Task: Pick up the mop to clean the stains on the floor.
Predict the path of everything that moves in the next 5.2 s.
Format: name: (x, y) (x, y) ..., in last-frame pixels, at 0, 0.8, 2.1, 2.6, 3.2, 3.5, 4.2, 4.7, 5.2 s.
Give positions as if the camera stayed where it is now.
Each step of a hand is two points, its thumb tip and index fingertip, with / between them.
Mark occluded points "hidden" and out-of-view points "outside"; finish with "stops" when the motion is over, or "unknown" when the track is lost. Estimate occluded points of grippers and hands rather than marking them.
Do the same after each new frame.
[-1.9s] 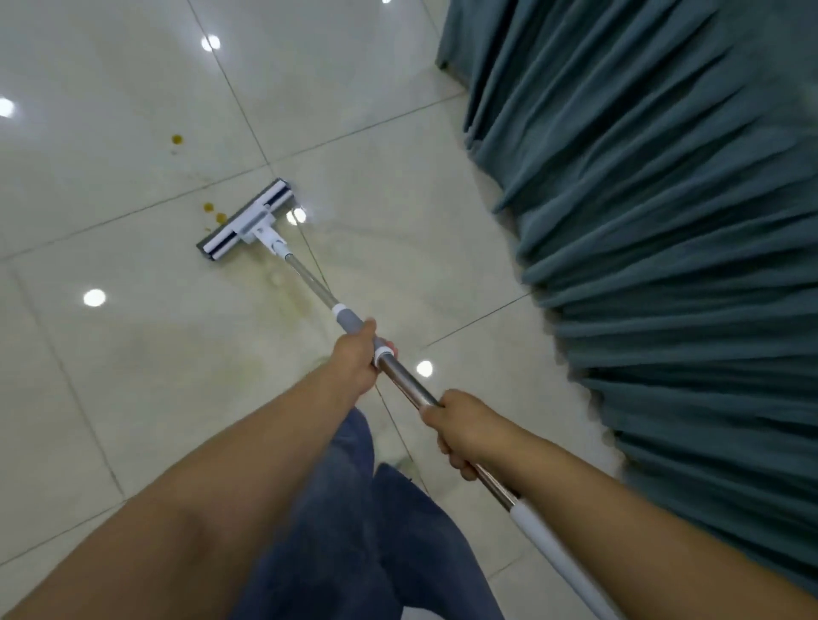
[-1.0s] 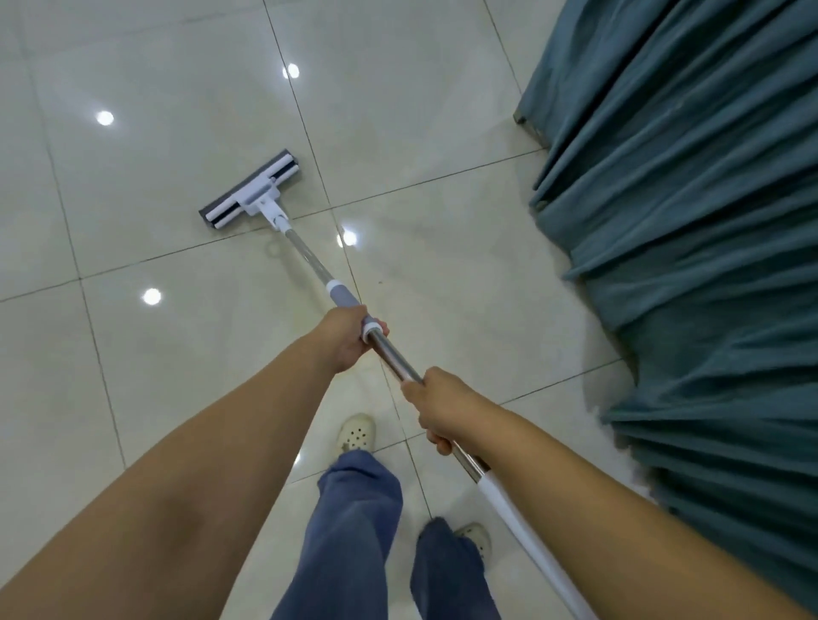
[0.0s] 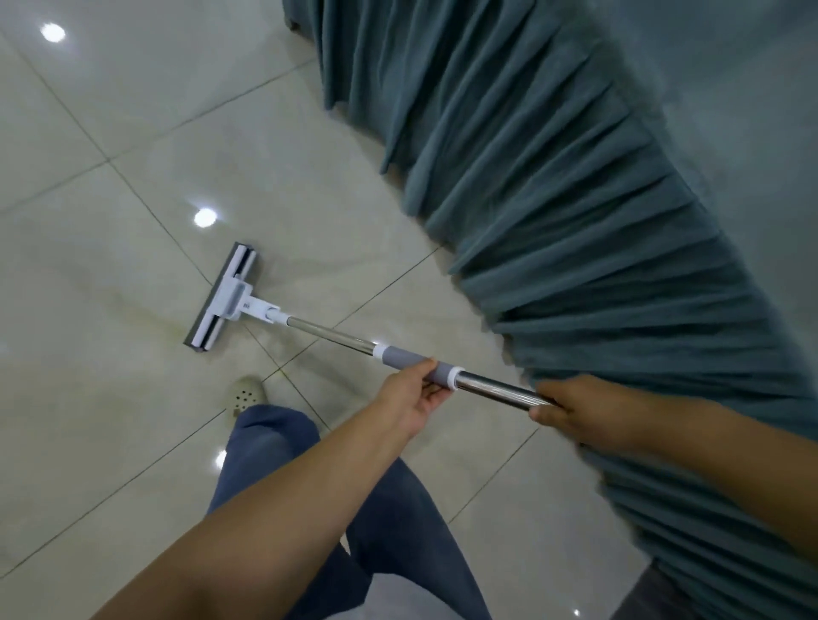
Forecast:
white sponge mop with steel handle: (401, 359) outside (68, 110) outside outside outside outside outside outside
left hand: (438, 364)/(438, 369) outside (118, 94)/(109, 87) outside outside (8, 88)/(33, 98) outside outside outside
right hand: (525, 410)/(544, 420) outside outside outside outside outside outside outside outside

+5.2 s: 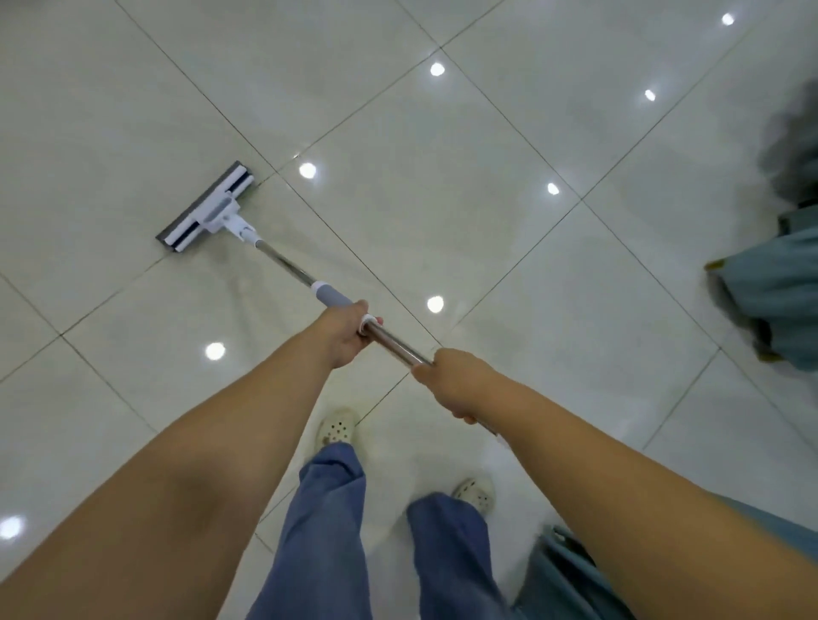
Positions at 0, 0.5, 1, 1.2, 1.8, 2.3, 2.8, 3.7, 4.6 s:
white sponge mop with steel handle: (332, 297) (658, 495) (700, 515) (576, 483) (234, 524) (487, 440) (698, 340) outside (598, 374)
left hand: (370, 304)/(363, 312) (707, 514)/(703, 514) (760, 517)/(732, 513) (623, 465)/(602, 464) (276, 474)/(277, 491) (506, 409)/(505, 412) (736, 293)/(707, 304) outside (598, 333)/(605, 335)
right hand: (414, 363)/(428, 380) outside outside (768, 549)/(787, 539) (374, 548)/(369, 524) (637, 443)/(630, 419) outside outside/(440, 612) (747, 294)/(749, 280)

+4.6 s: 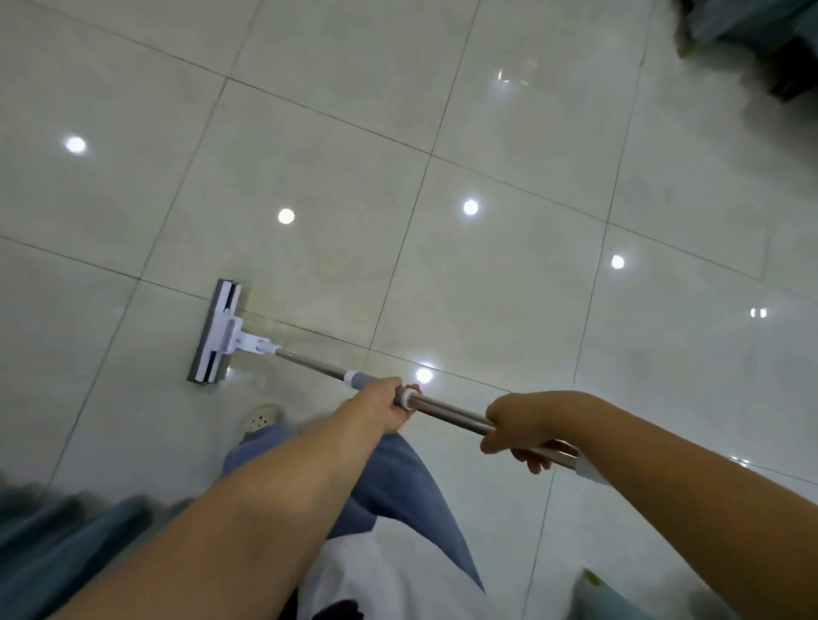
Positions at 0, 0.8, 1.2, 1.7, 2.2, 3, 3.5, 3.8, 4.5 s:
white sponge mop with steel handle: (363, 382) (318, 217) (275, 63) outside outside outside outside outside outside
left hand: (405, 383)/(404, 385) (357, 228)/(354, 229) (322, 97)/(317, 95) outside outside outside outside outside outside
right hand: (483, 442)/(499, 443) (428, 274)/(446, 269) (369, 97)/(384, 97) outside outside outside outside outside outside

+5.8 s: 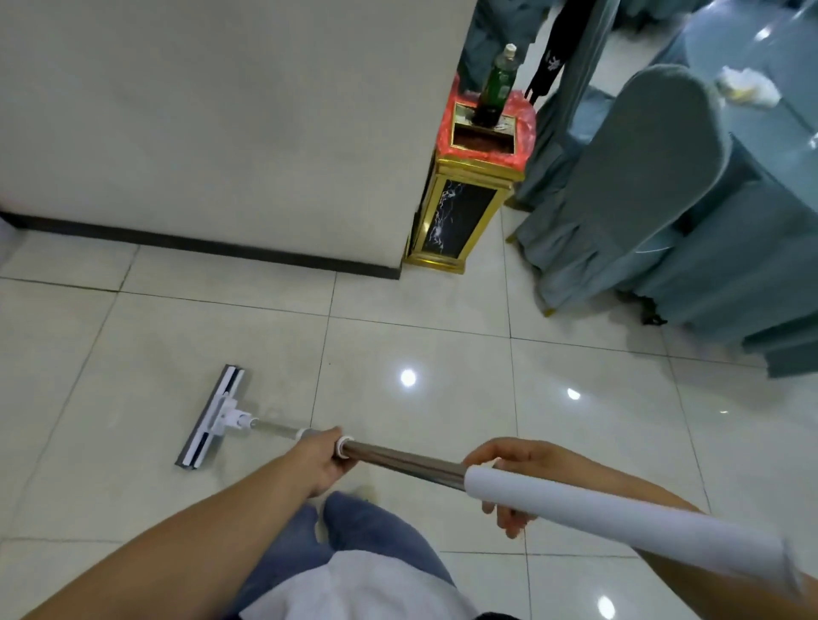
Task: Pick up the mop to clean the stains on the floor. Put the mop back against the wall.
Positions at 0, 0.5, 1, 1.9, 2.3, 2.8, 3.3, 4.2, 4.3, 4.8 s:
white sponge mop with steel handle: (348, 447) (311, 363) (248, 317) (218, 193) (222, 168) (249, 159) (262, 176) (157, 264) stops
left hand: (344, 435)/(343, 432) (235, 373)/(245, 378) (86, 332)/(73, 329) (143, 98)/(131, 100) (145, 57)/(127, 63) (138, 35)/(120, 23) (139, 35)/(135, 34) outside outside outside
right hand: (483, 482)/(461, 472) (257, 347)/(259, 323) outside outside outside outside outside outside outside outside

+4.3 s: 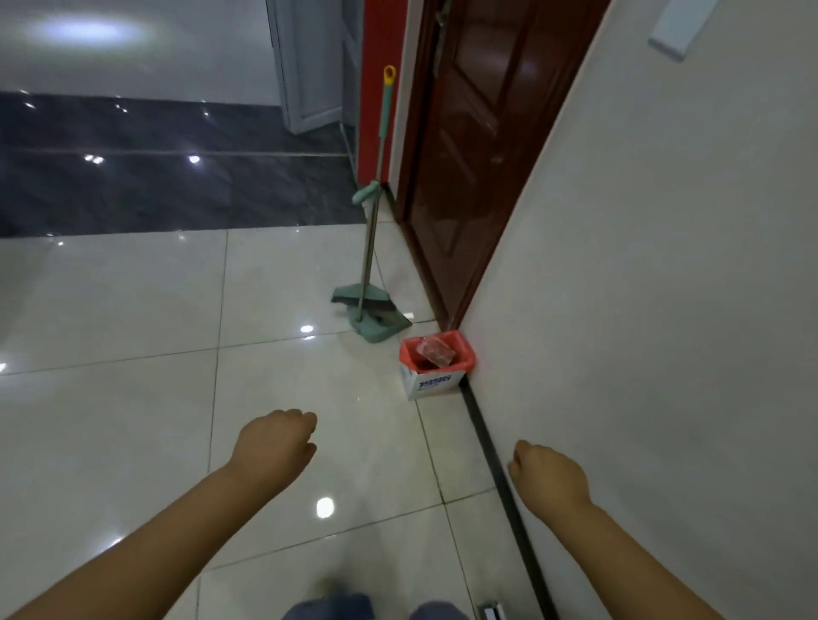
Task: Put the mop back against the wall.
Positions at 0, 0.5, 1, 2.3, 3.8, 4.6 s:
green broom and dustpan set: (368, 256) (368, 256) (368, 256) (335, 161) (546, 341) (558, 361)
left hand: (307, 450)/(301, 439) (295, 265)/(291, 264) (316, 188)/(313, 188) (332, 201)/(333, 201) (519, 345)/(526, 351) (529, 351)/(554, 359)
right hand: (514, 455)/(528, 474) (432, 275)/(437, 286) (389, 120)/(392, 123) (387, 81)/(388, 89) (630, 309)/(630, 317) (635, 332)/(642, 341)

